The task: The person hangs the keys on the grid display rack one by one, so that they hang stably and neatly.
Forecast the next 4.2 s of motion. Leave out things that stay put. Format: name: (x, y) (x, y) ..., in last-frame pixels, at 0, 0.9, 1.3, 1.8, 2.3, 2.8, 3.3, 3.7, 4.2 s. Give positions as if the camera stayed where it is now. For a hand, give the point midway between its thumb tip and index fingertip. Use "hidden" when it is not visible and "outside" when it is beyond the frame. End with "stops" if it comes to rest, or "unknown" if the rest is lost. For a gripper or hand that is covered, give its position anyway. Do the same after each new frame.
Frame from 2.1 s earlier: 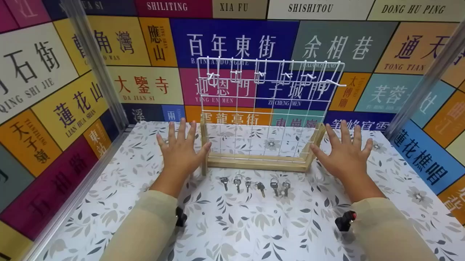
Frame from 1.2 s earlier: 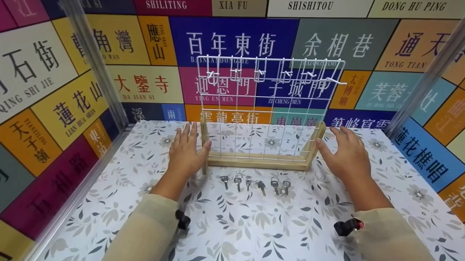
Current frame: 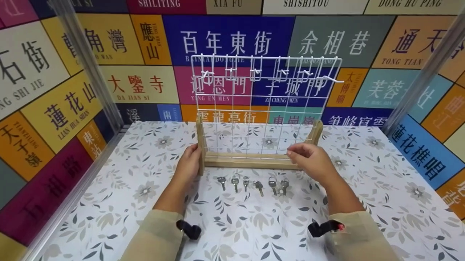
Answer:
silver key with ring: (284, 186) (284, 186) (284, 186) (286, 187) (282, 181) (264, 161) (237, 127) (217, 105) (205, 88)
right hand: (292, 149) (289, 174) (289, 178) (291, 175) (288, 168) (270, 149) (242, 116) (221, 93) (209, 77)

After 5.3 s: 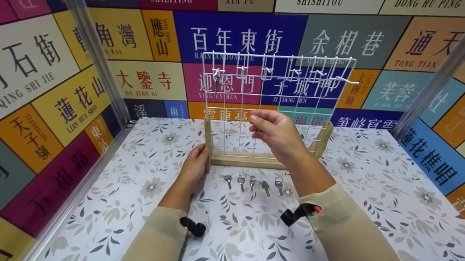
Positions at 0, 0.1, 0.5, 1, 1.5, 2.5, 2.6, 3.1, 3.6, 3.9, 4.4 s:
square-headed silver key with ring: (279, 186) (279, 186) (279, 186) (279, 186) (279, 186) (279, 186) (279, 186) (282, 188) (281, 184) (272, 168) (263, 148)
right hand: (255, 114) (259, 119) (274, 141) (282, 153) (284, 167) (283, 175) (283, 176) (284, 176) (282, 171) (279, 158) (269, 134)

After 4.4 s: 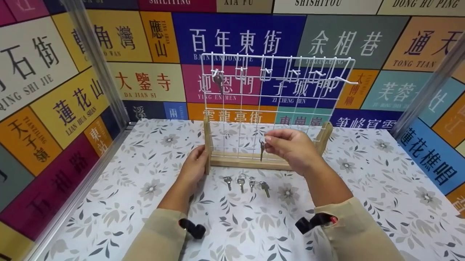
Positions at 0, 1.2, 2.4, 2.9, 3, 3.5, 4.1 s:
square-headed silver key with ring: (262, 149) (243, 85) (242, 80) stops
right hand: (269, 134) (250, 70) (266, 126) (269, 151) (269, 154) (269, 170) (267, 178)

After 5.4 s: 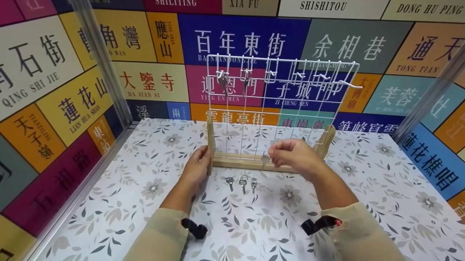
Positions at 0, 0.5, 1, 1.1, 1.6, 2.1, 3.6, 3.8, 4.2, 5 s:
dark metal key with ring: (265, 161) (282, 116) (275, 92) (274, 90) (274, 87) (269, 83) stops
right hand: (274, 150) (286, 103) (284, 78) (284, 75) (280, 75) (282, 93) (259, 166) (259, 171) (257, 178) (261, 173)

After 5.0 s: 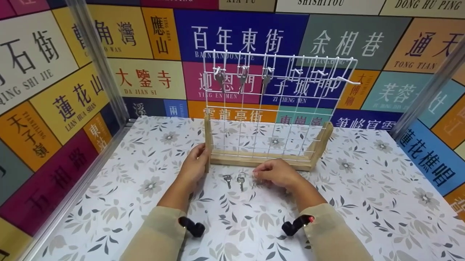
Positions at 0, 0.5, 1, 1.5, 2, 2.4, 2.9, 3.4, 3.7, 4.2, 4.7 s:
small silver key with ring: (254, 181) (268, 153) (291, 113) (300, 85) (299, 84) (295, 79) stops
right hand: (258, 170) (273, 143) (295, 103) (307, 75) (307, 72) (299, 87) (261, 131) (247, 159) (247, 166) (247, 171) (248, 172)

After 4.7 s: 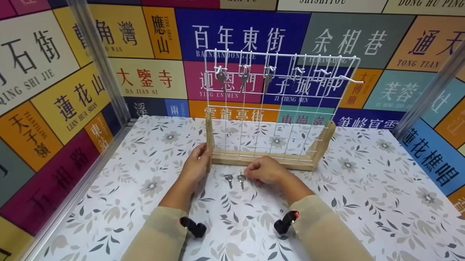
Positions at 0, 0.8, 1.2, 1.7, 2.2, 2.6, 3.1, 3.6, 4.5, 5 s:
silver key with large ring: (241, 180) (261, 156) (278, 145) (310, 110) (323, 91) (325, 88) (319, 83) stops
right hand: (249, 172) (266, 145) (286, 133) (318, 98) (333, 78) (337, 75) (332, 80) (304, 105) (241, 156) (233, 165)

